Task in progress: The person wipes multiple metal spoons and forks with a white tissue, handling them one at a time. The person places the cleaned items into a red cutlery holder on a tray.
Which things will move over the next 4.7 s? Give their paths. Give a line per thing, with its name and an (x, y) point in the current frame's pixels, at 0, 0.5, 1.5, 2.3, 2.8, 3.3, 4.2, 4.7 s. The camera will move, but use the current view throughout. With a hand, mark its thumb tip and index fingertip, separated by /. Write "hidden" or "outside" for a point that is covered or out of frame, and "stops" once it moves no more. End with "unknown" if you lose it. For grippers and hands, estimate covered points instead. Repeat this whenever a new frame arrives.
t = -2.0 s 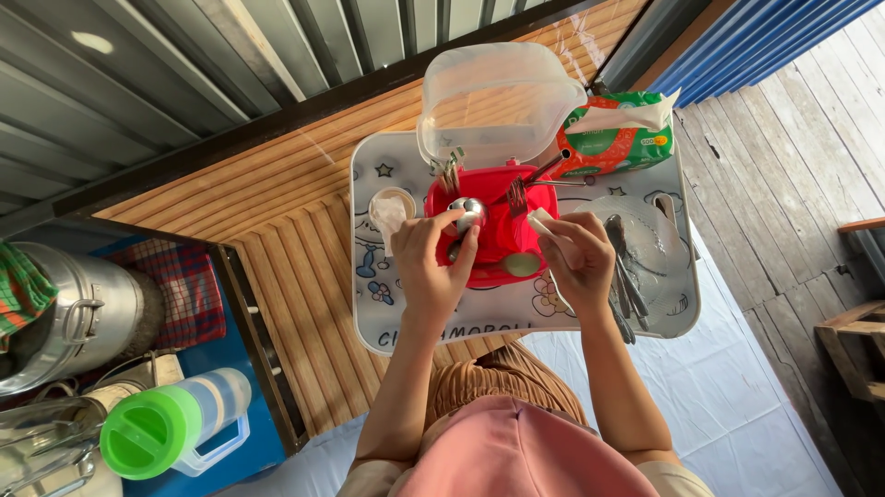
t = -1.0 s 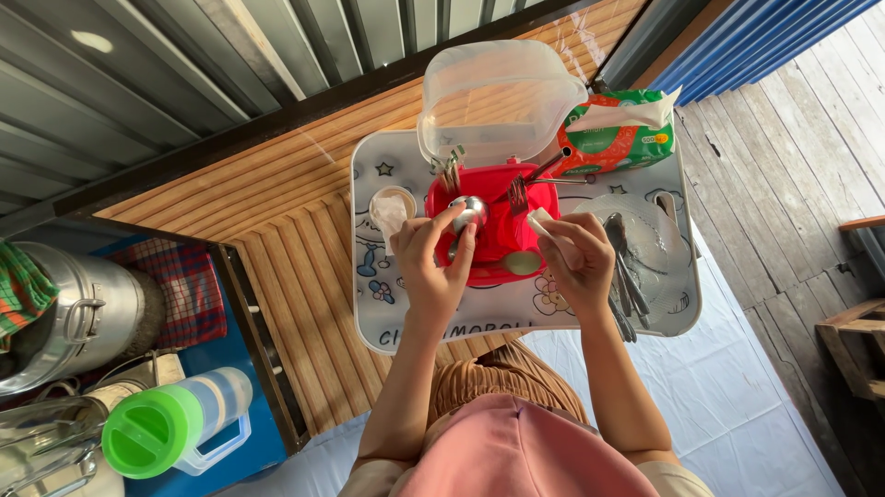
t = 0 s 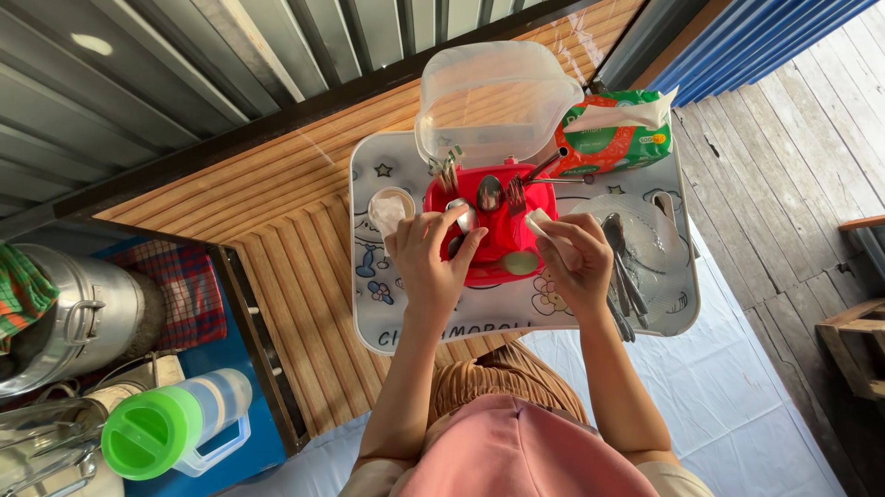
folded white tissue: (548, 229) (547, 231) (569, 238) (567, 242) (564, 241) (561, 240) (679, 273) (684, 268)
metal spoon: (489, 195) (489, 195) hidden (480, 224) (471, 237) (467, 245) stops
left hand: (484, 229)/(464, 209) (491, 221)/(467, 199) (505, 207)/(503, 186) (491, 232)/(482, 218) (480, 241)/(472, 233) (478, 247)/(473, 238) (616, 290)/(621, 285) (620, 290)/(625, 286)
right hand: (542, 240)/(541, 229) (539, 238)/(538, 230) (558, 243)/(560, 232) (559, 248)/(559, 238) (556, 249)/(556, 239) (554, 247)/(554, 237) (652, 280)/(683, 258) (658, 277)/(687, 255)

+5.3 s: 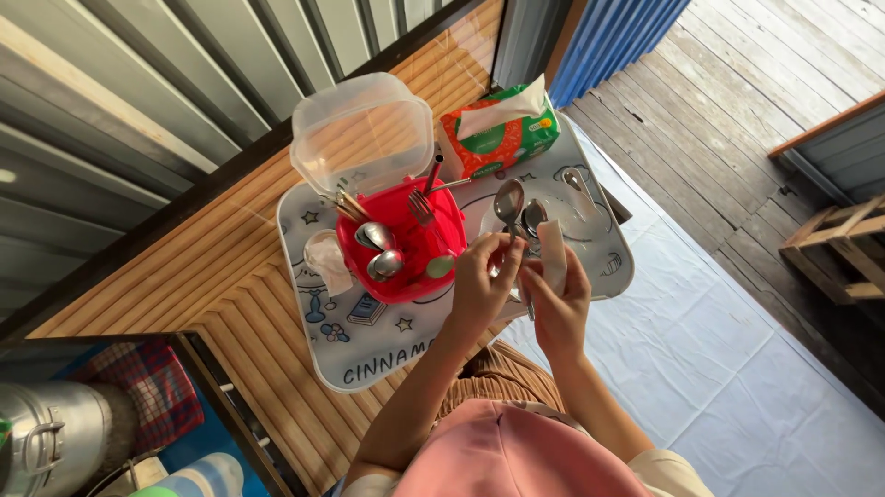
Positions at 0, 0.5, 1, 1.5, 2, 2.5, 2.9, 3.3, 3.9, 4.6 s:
folded white tissue: (552, 253) (538, 218) (503, 239) (517, 225) (496, 241) (489, 243) (471, 239) (482, 239) (473, 241) (520, 193)
metal spoon: (513, 224) (506, 248) (496, 240) (484, 248) (478, 243) (460, 238) (463, 231) (463, 238) (463, 237) (455, 254)
left hand: (520, 243)/(521, 249) (500, 277)/(518, 258) (489, 279)/(500, 269) (479, 279)/(493, 263) (472, 276)/(490, 259) (458, 264)/(479, 254) (454, 261)/(461, 258) (459, 270)/(464, 265) stops
right hand: (521, 272)/(542, 246) (541, 237)/(537, 226) (510, 260)/(504, 254) (520, 246)/(516, 236) (504, 260)/(495, 252) (505, 255)/(488, 249) (487, 254)/(470, 248) (504, 264)/(491, 263) (488, 258)/(478, 262) (526, 213)/(516, 203)

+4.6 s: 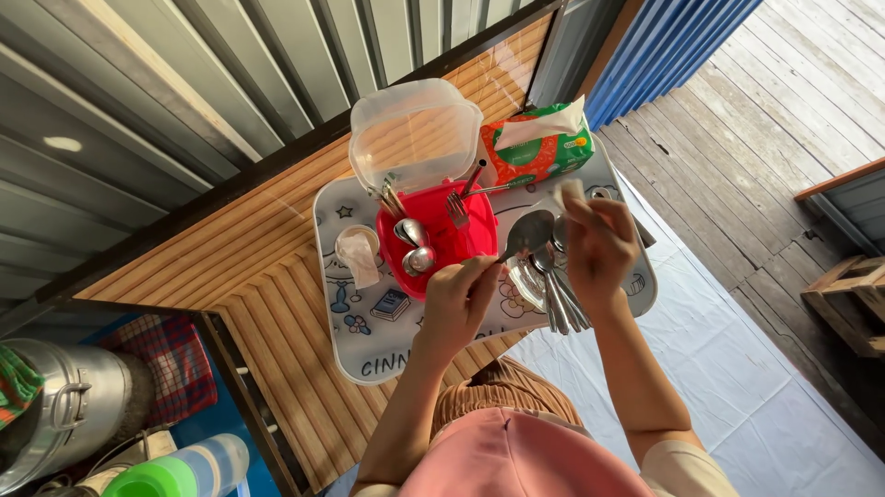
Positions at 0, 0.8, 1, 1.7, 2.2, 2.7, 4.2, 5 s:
folded white tissue: (570, 197) (523, 256) (500, 245) (531, 253) (526, 242) (573, 185) (538, 237) (615, 195)
metal spoon: (516, 246) (503, 231) (511, 232) (505, 235) (513, 236) (521, 253) (541, 219) (558, 242)
left hand: (499, 271)/(506, 268) (483, 265)/(497, 248) (489, 271)/(498, 263) (491, 265)/(513, 278) (493, 270)/(505, 294) (505, 273)/(508, 303) (504, 268)/(513, 294) (507, 270)/(519, 303)
right hand: (573, 218)/(565, 207) (535, 276)/(525, 280) (516, 268)/(506, 260) (548, 271)/(534, 275) (546, 253)/(530, 246) (573, 203)/(566, 187) (541, 260)/(530, 257) (578, 218)/(601, 183)

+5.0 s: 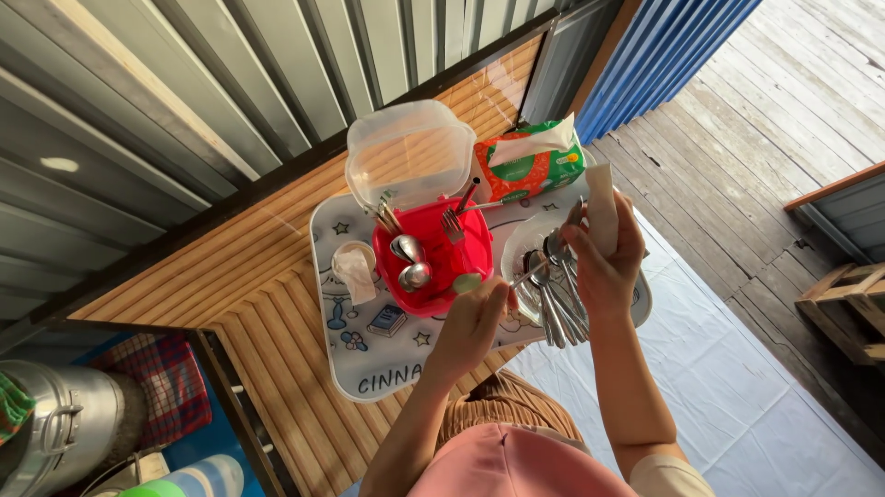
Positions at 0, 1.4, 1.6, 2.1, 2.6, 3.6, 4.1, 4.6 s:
folded white tissue: (602, 207) (564, 212) (550, 223) (522, 268) (508, 278) (456, 259) (494, 227) (496, 239)
metal spoon: (548, 254) (531, 252) (525, 260) (536, 247) (532, 241) (454, 234) (405, 246) (409, 248)
left hand: (499, 283)/(511, 315) (488, 287)/(492, 316) (492, 284)/(488, 321) (498, 283)/(492, 317) (492, 280)/(492, 309) (435, 257)/(420, 217) (398, 255)/(378, 228) (410, 251)/(399, 238)
right hand: (566, 231)/(587, 196) (578, 235)/(562, 229) (560, 247)/(548, 233) (536, 286)/(523, 281) (524, 291)/(511, 290) (467, 259)/(461, 257) (491, 240)/(490, 227) (492, 248)/(491, 236)

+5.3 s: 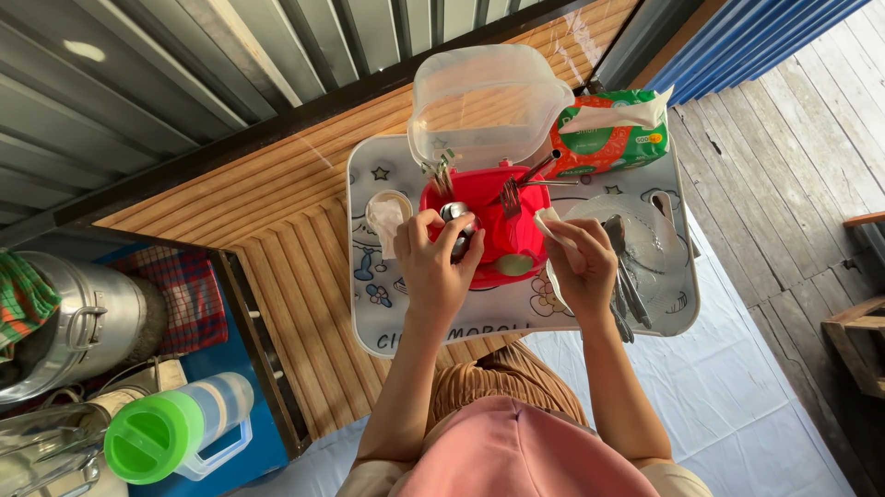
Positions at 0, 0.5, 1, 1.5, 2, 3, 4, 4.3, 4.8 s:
folded white tissue: (556, 231) (556, 230) (560, 234) (622, 228) (653, 258) (672, 262) (636, 252) stops
metal spoon: hidden hidden hidden hidden (621, 237) (643, 236) (613, 266) stops
left hand: (480, 228)/(469, 219) (482, 234)/(466, 227) (473, 230)/(467, 222) (496, 247)/(498, 239) (630, 303)/(633, 292) (624, 286)/(622, 280) (599, 294)/(618, 282) (598, 294)/(615, 284) (591, 294)/(610, 282)
right hand: (546, 237)/(546, 224) (545, 238)/(545, 226) (549, 239)/(549, 226) (610, 233)/(620, 217) (623, 276)/(656, 241) (636, 269)/(665, 247) (640, 274)/(634, 266) (626, 275)/(619, 263) (648, 266)/(642, 254)

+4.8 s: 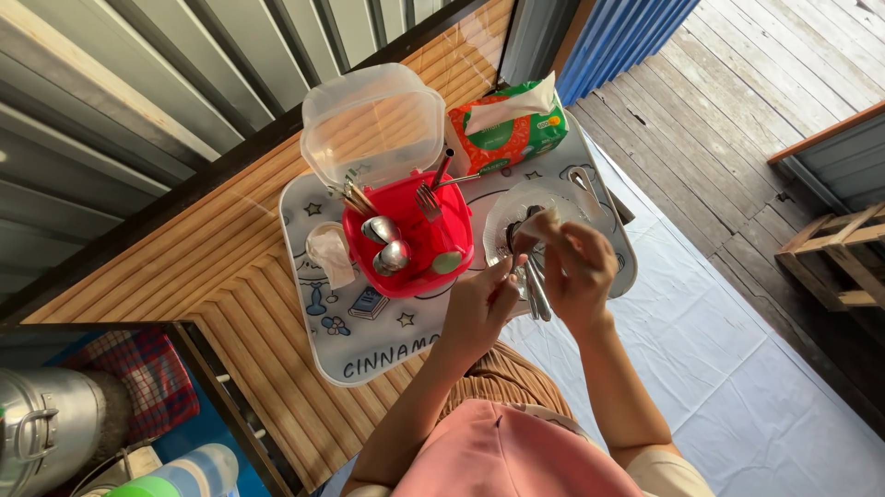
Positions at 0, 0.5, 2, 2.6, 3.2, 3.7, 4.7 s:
folded white tissue: (539, 228) (518, 247) (553, 214) (528, 234) (515, 236) (523, 257) (539, 215)
metal spoon: (519, 246) (514, 236) (507, 253) (511, 258) (508, 254) (494, 235) (493, 243)
left hand: (509, 280)/(525, 265) (501, 278)/(515, 272) (486, 277)/(492, 282) (491, 282)/(496, 282) (488, 283)/(491, 272) (474, 269)/(491, 281) (478, 273)/(489, 284)
right hand: (553, 243)/(546, 233) (529, 264)/(515, 253) (561, 237)/(549, 240) (542, 265)/(532, 269) (528, 256)/(519, 246) (538, 279)/(527, 284) (552, 235)/(537, 227)

